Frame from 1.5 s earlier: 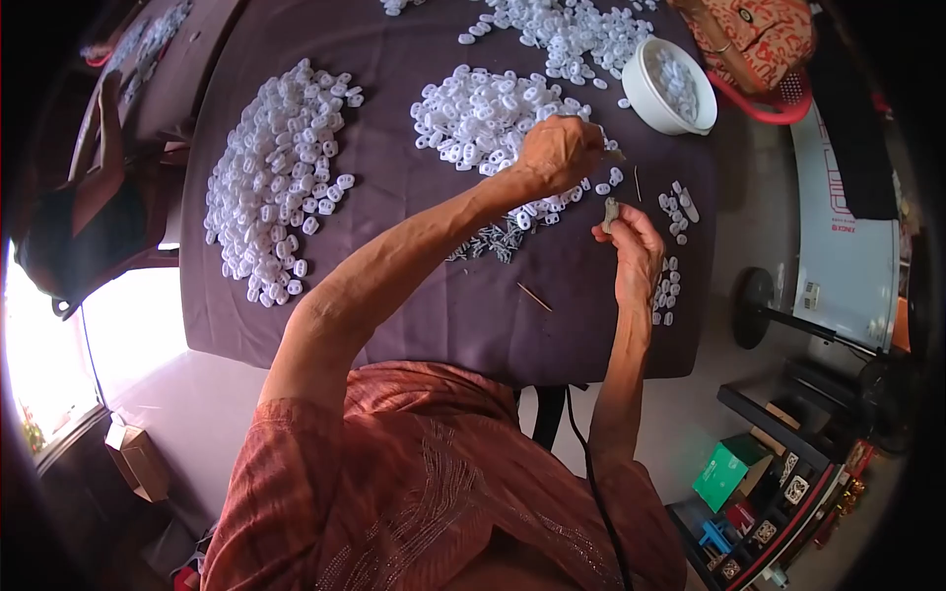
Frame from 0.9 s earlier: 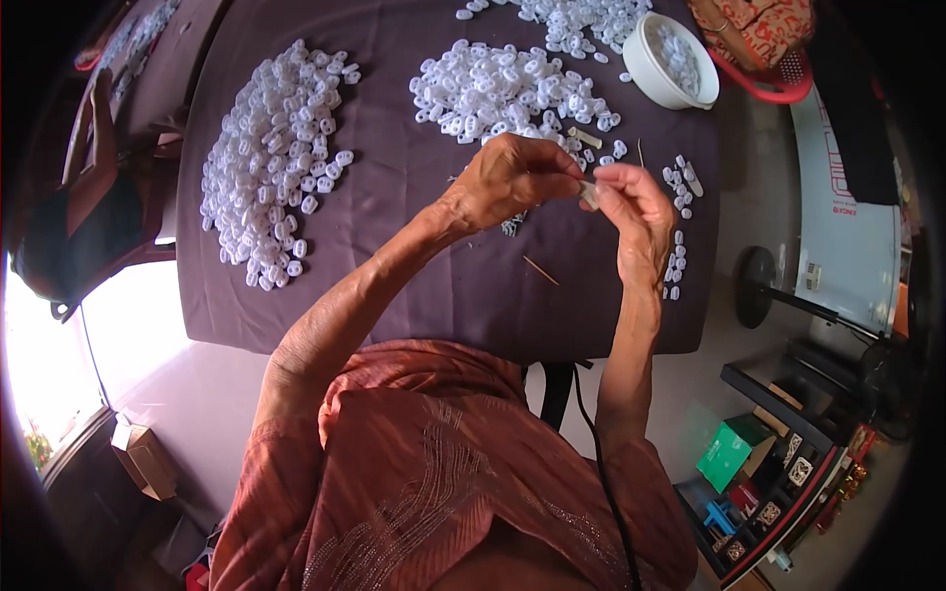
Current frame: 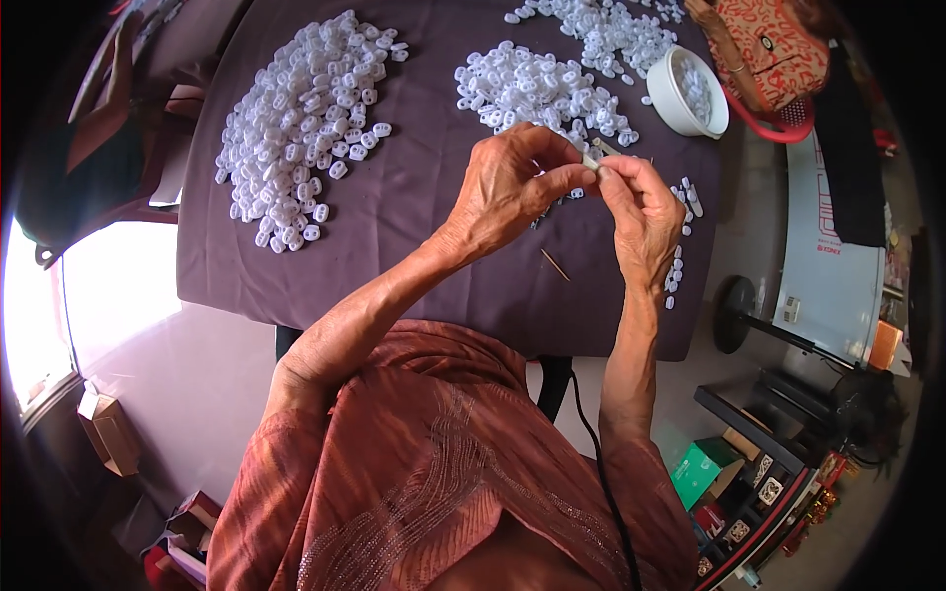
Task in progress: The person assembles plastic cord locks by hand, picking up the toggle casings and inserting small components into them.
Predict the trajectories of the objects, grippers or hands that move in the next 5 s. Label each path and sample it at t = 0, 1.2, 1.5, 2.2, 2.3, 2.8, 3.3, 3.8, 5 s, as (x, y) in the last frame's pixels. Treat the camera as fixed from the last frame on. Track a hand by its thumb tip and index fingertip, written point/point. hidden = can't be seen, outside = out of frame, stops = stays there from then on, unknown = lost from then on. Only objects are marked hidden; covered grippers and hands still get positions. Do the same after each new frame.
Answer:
beige fabric thumb sleeve: (590, 163) (567, 165) (572, 164) (564, 176) (562, 181) (575, 188) (583, 181) (590, 175) (603, 171)
left hand: (585, 174)/(572, 167) (569, 172)/(557, 170) (564, 185)/(555, 176) (548, 196)/(547, 187) (546, 197)/(546, 189) (558, 215)/(563, 200) (569, 217)/(576, 204) (564, 203)/(572, 182) (580, 206)/(587, 186)
right hand: (605, 169)/(603, 163) (570, 175)/(571, 165) (576, 176)/(577, 168) (567, 187)/(574, 180) (563, 190)/(569, 184) (578, 181)/(582, 181) (583, 172)/(562, 152) (597, 179)/(548, 136) (605, 170)/(590, 140)

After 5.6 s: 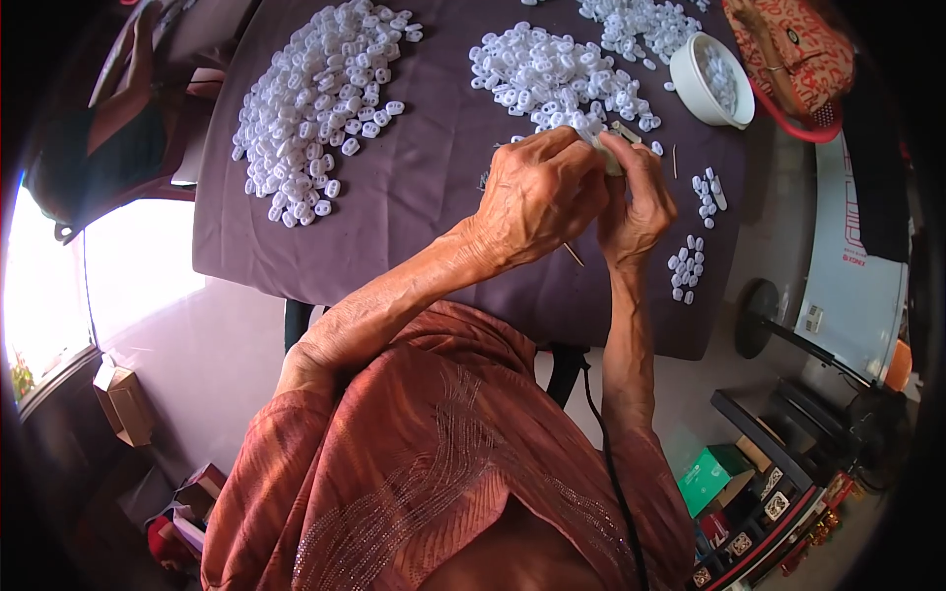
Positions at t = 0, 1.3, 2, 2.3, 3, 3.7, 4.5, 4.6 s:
beige fabric thumb sleeve: (608, 158) (626, 180) (620, 181) (612, 173) (627, 197) (621, 201) (605, 170) (604, 170)
left hand: (595, 184)/(589, 173) (593, 219)/(608, 207) (592, 208)/(602, 194) (584, 207)/(595, 199) (595, 183)/(610, 162) (588, 202)/(597, 187) (591, 218)/(592, 204) (591, 221)/(593, 207)
right hand: (610, 158)/(607, 136) (635, 157)/(584, 120) (626, 161)/(577, 137) (612, 157)/(630, 122) (632, 167)/(578, 130) (631, 183)/(599, 134) (597, 167)/(612, 147) (594, 166)/(611, 144)

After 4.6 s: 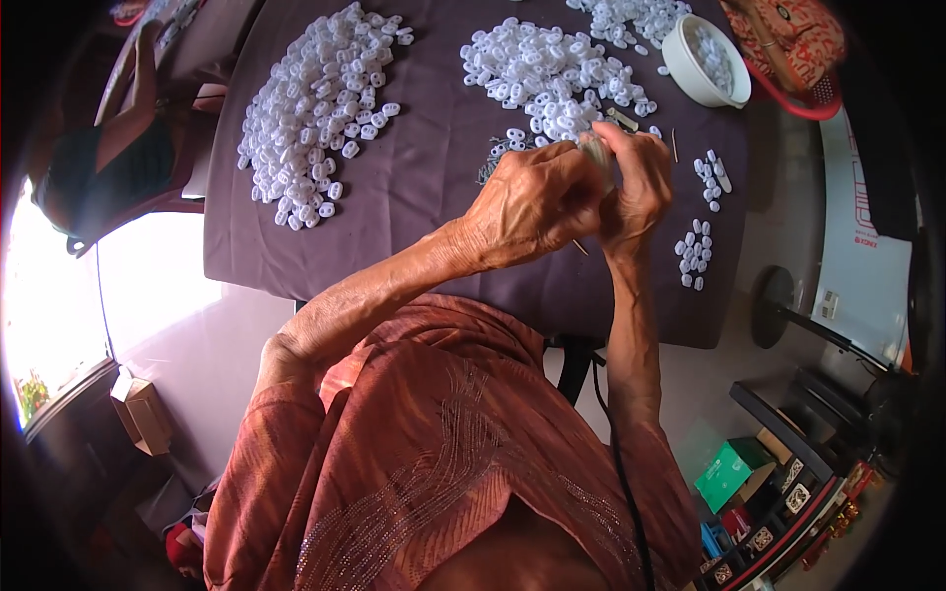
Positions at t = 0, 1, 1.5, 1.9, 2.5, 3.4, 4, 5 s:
beige fabric thumb sleeve: (596, 154) (606, 162) (627, 175) (597, 172) (631, 164) (618, 162) (599, 172) (592, 187)
left hand: (585, 205)/(586, 191) (582, 188)/(585, 175) (591, 168)/(604, 144) (566, 168)/(566, 156) (603, 192)/(609, 171) (602, 191)/(602, 170) (583, 173)/(579, 175) (574, 183)/(569, 190)
right hand: (586, 150)/(601, 128) (592, 135)/(597, 115) (623, 137)/(569, 118) (592, 144)/(588, 118) (645, 138)/(572, 105) (616, 142)/(566, 126) (599, 149)/(572, 131) (581, 172)/(571, 149)

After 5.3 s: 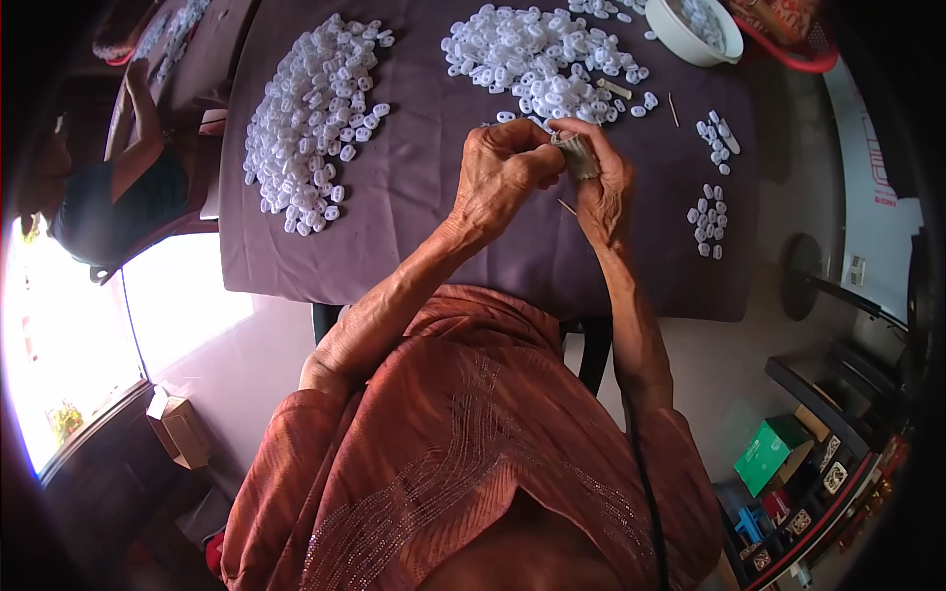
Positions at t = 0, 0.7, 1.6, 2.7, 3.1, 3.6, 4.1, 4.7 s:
beige fabric thumb sleeve: (578, 157) (579, 168) (625, 160) (585, 157) (578, 153) (626, 175) (678, 185) (688, 193)
left hand: (557, 157)/(556, 165) (555, 158)/(548, 159) (589, 186)/(604, 165) (563, 157)/(560, 155) (552, 160)/(555, 159) (616, 202)/(615, 178) (641, 209)/(655, 189) (649, 222)/(662, 193)
right hand: (568, 150)/(557, 121) (565, 155)/(556, 135) (662, 140)/(535, 99) (577, 144)/(567, 119) (572, 144)/(555, 126) (655, 157)/(541, 112) (703, 175)/(590, 106) (715, 196)/(625, 128)

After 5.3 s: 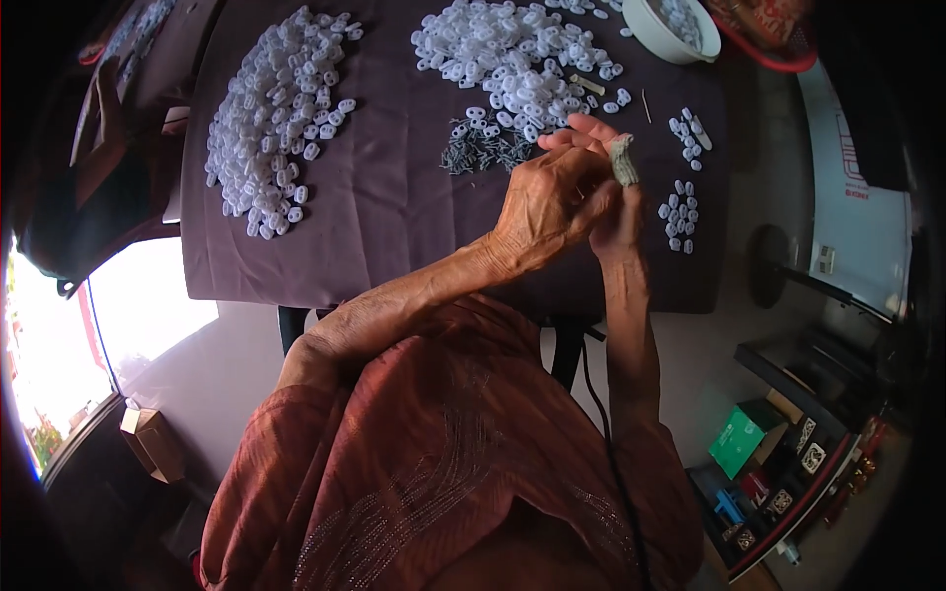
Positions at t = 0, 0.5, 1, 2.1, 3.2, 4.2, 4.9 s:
beige fabric thumb sleeve: (622, 161) (585, 153) (607, 166) (540, 138) (524, 150) (536, 158) (543, 183)
white plastic cord lock casing: (475, 112) (475, 112) (475, 112) (475, 112) (475, 112) (475, 112) (496, 110)
left hand: (608, 194)/(605, 173) (569, 181)/(564, 176) (511, 223)/(509, 216) (451, 173)/(449, 171) (459, 135)/(461, 126) (500, 138)/(509, 149) (484, 134)/(486, 123)
right hand: (631, 136)/(574, 121) (580, 126)/(544, 130) (599, 158)/(586, 156) (544, 136)/(530, 128) (531, 144)/(516, 131) (526, 147)/(516, 142) (544, 177)/(530, 165)

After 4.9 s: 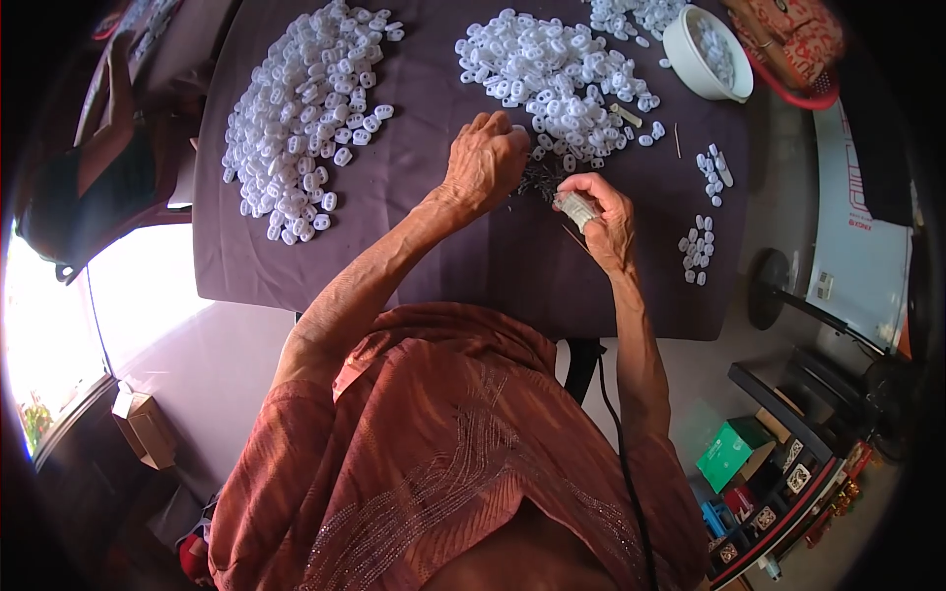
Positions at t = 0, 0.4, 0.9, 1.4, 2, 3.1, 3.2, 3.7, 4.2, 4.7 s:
beige fabric thumb sleeve: (576, 210) (606, 166) (617, 169) (610, 174) (604, 181) (589, 170) (593, 174) (586, 178) (563, 160) (525, 150)
white plastic cord lock casing: (544, 137) (564, 141) (569, 148) (568, 150) (571, 151) (555, 144) (557, 143) (555, 158) (504, 161) (479, 144)
small grey metal insert: hidden (578, 144) (585, 143) (578, 150) (577, 152) (562, 145) (563, 144) (533, 141) (506, 139) (482, 138)
left hand: (521, 153)/(524, 142) (553, 137)/(554, 135) (563, 147)/(564, 138) (563, 147)/(566, 142) (564, 149)/(569, 143) (546, 139)/(554, 145) (547, 137)/(553, 145) (547, 156)/(550, 162) (501, 162)/(506, 168) (469, 143)/(476, 146)
right hand: (577, 204)/(565, 191) (608, 162)/(588, 141) (618, 166)/(594, 134) (614, 176)/(590, 139) (599, 184)/(589, 146) (591, 169)/(572, 144) (593, 166)/(572, 142) (590, 177)/(568, 147) (568, 153)/(555, 138) (541, 137)/(534, 133)

